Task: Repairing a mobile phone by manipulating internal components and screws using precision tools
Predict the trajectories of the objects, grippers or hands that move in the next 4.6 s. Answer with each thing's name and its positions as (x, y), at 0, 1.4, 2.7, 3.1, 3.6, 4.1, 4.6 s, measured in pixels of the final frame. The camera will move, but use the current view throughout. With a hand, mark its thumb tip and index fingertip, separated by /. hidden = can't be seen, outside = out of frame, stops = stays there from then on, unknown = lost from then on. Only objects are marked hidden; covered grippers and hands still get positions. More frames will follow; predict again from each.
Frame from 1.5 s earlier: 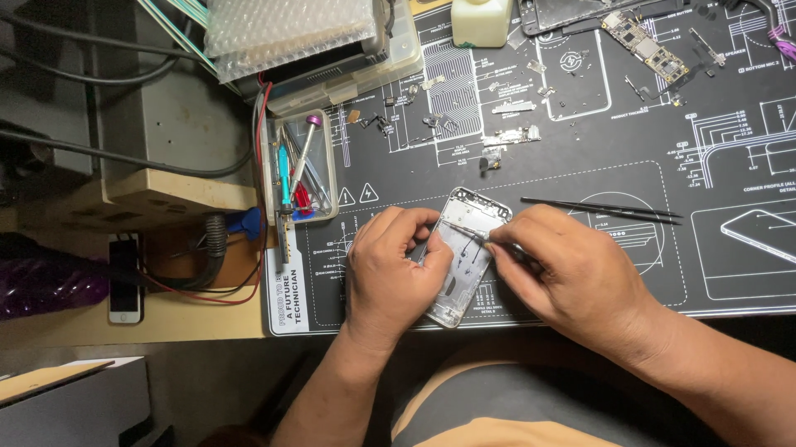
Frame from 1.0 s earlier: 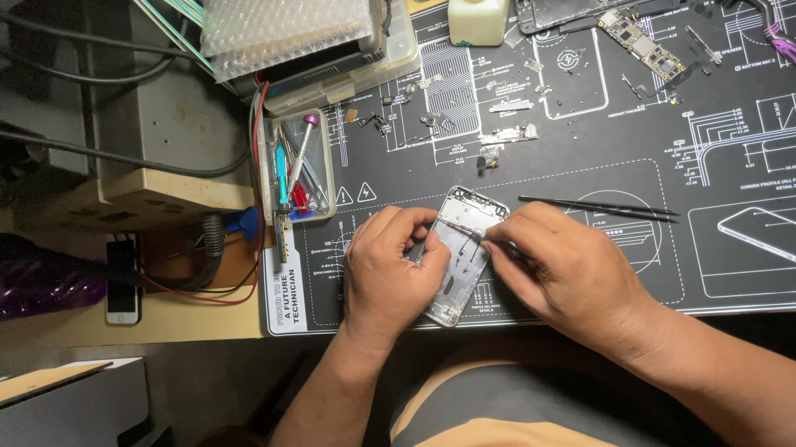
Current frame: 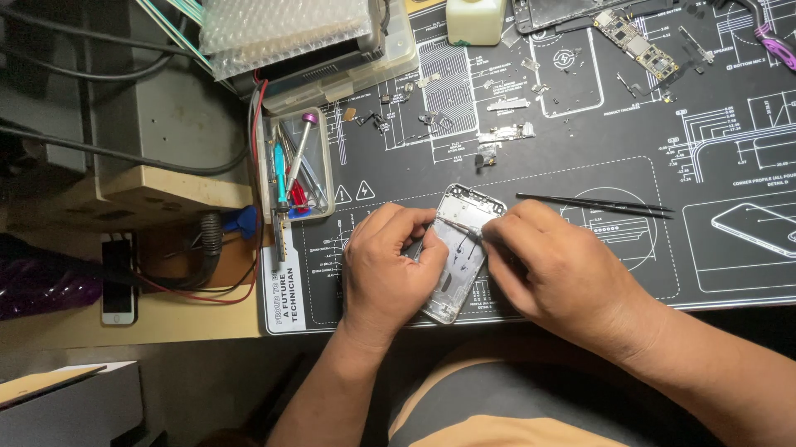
silver phone rear housing: (459, 255) (453, 255) (447, 257) stops
silver precision screwdriver: (483, 236) (475, 233) (486, 239) (524, 234) (523, 236) (527, 237) (466, 221)
left hand: (423, 237)/(434, 222) (420, 238)/(433, 227) (418, 239)/(432, 220) (400, 177)/(399, 165) (379, 182)/(398, 185) (380, 165)/(385, 178) (383, 185)/(386, 191)
right hand: (490, 248)/(494, 241) (482, 240)/(498, 243) (492, 250)/(500, 243) (522, 241)/(521, 232) (523, 242)/(519, 238) (524, 244)/(521, 240) (463, 235)/(456, 219)

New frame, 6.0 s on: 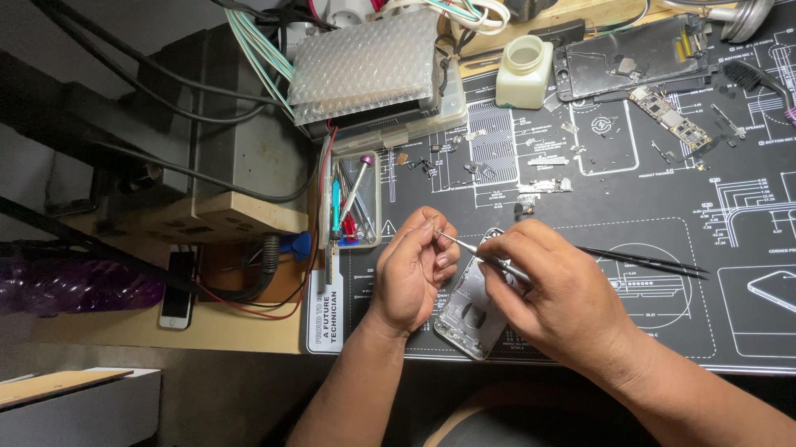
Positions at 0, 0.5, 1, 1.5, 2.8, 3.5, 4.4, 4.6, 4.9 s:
silver phone rear housing: (480, 294) (480, 294) (480, 294) (480, 294) (498, 291) (505, 289) (511, 286) stops
silver precision screwdriver: (491, 260) (491, 258) (491, 257) (492, 257) (534, 289) stops
left hand: (432, 227)/(434, 235) (435, 228)/(437, 236) (434, 227)/(437, 235) (436, 227)/(439, 234) (465, 285)/(464, 279) (461, 281)/(466, 279) (468, 273)/(464, 294) (471, 274)/(469, 280) (467, 274)/(467, 281)
right hand: (486, 268)/(481, 256) (487, 265)/(482, 257) (488, 268)/(483, 256) (493, 271)/(483, 253) (540, 302)/(532, 293) (536, 302)/(531, 290) (539, 299)/(532, 288) stops

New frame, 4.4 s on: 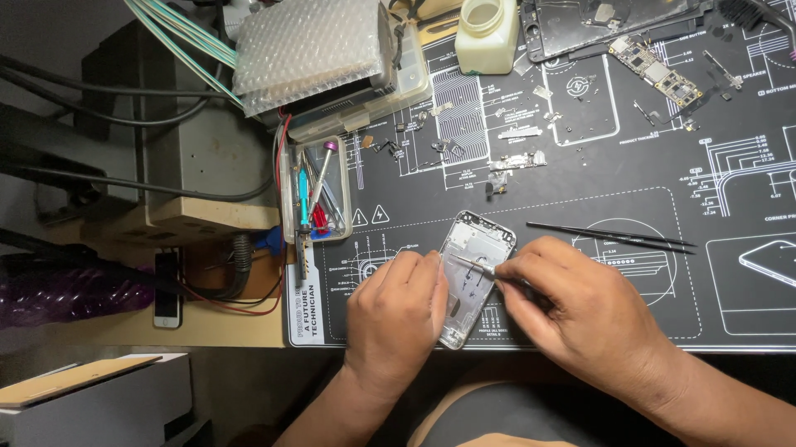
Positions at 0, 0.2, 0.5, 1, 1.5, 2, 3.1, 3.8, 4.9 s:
left hand: (433, 262)/(429, 284) (436, 263)/(435, 269) (432, 263)/(433, 271) (438, 262)/(432, 281) (432, 269)/(438, 264) (436, 256)/(436, 274) (430, 266)/(437, 260) stops

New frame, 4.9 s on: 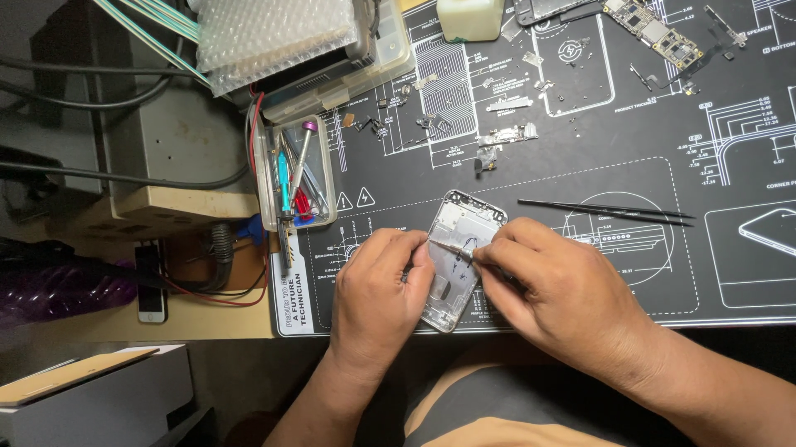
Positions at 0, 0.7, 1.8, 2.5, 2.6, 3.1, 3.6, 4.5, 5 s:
silver precision screwdriver: (474, 258) (468, 258) (459, 260) stops
right hand: (484, 269)/(484, 262) (479, 273)/(472, 257) (464, 277)/(483, 282) (467, 267)/(500, 292) (498, 267)/(495, 298) (484, 278)/(495, 288) (462, 268)/(481, 258) (466, 275)/(488, 284) (461, 274)/(491, 278)

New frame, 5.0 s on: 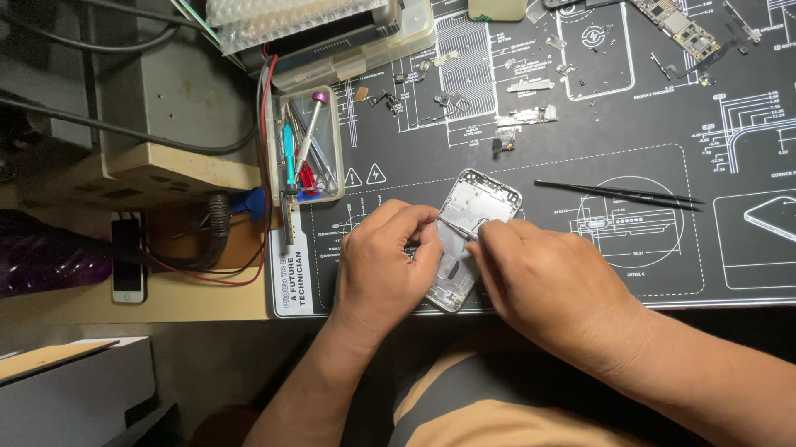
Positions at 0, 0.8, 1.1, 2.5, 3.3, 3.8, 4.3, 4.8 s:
silver phone rear housing: (469, 241) (463, 242) (463, 248) (423, 257) (459, 257) (485, 241) (464, 248) (461, 250)
silver precision screwdriver: (474, 238) (473, 238) (474, 237) (568, 214) (574, 207) (590, 185) (600, 159) (596, 167)
black tweezers: (619, 194) (619, 194) (619, 194) (619, 194) (619, 194) (605, 190) (619, 176) (619, 184)
left hand: (425, 229)/(435, 218) (422, 230)/(434, 217) (424, 231)/(434, 219) (406, 232)/(397, 175) (464, 303)/(417, 221) (473, 281)/(431, 219) (440, 296)/(400, 238) (397, 150)/(397, 136)
right hand: (475, 253)/(505, 258) (485, 251)/(507, 261) (479, 251)/(505, 254) (562, 226)/(565, 217) (574, 219)/(580, 210) (594, 201)/(601, 187) (601, 173)/(611, 158) (596, 185)/(607, 172)

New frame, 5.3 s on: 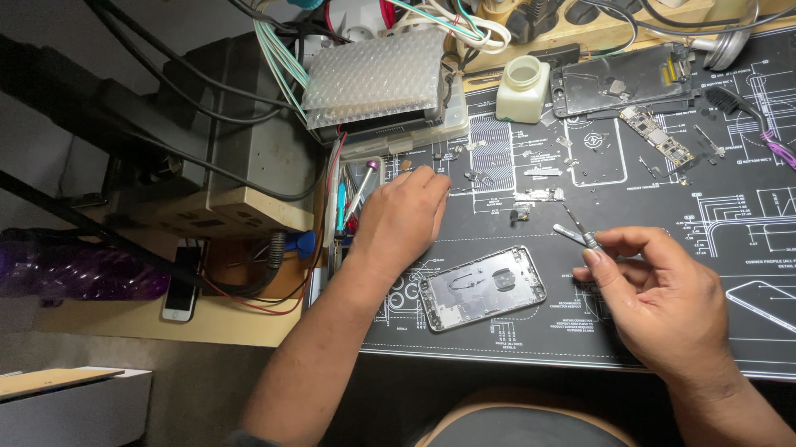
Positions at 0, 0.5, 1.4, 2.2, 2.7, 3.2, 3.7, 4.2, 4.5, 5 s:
silver phone rear housing: (483, 289) (483, 289) (483, 289) (483, 289) (483, 289) (483, 289) (483, 289) (483, 289) (483, 289) (461, 293)
silver precision screwdriver: (592, 242) (590, 242) (588, 243) (562, 259) (536, 260) (528, 269) (511, 270) (503, 264) (501, 253) (482, 260)
left hand: (440, 194)/(436, 199) (437, 192)/(433, 203) (435, 192)/(435, 193) (492, 271)/(496, 284) (497, 270)/(504, 273) (491, 283)/(509, 272) (486, 272)/(480, 274) (469, 271)/(472, 276) (437, 271)/(441, 279) (447, 275)/(444, 259)
right hand: (591, 257)/(601, 246) (590, 258)/(599, 247) (588, 259)/(599, 245) (537, 275)/(528, 257) (510, 270)/(502, 263) (520, 272)/(516, 272) (518, 281)/(514, 265) (500, 277)/(500, 263) (497, 263)/(500, 251) (498, 274)/(496, 264)

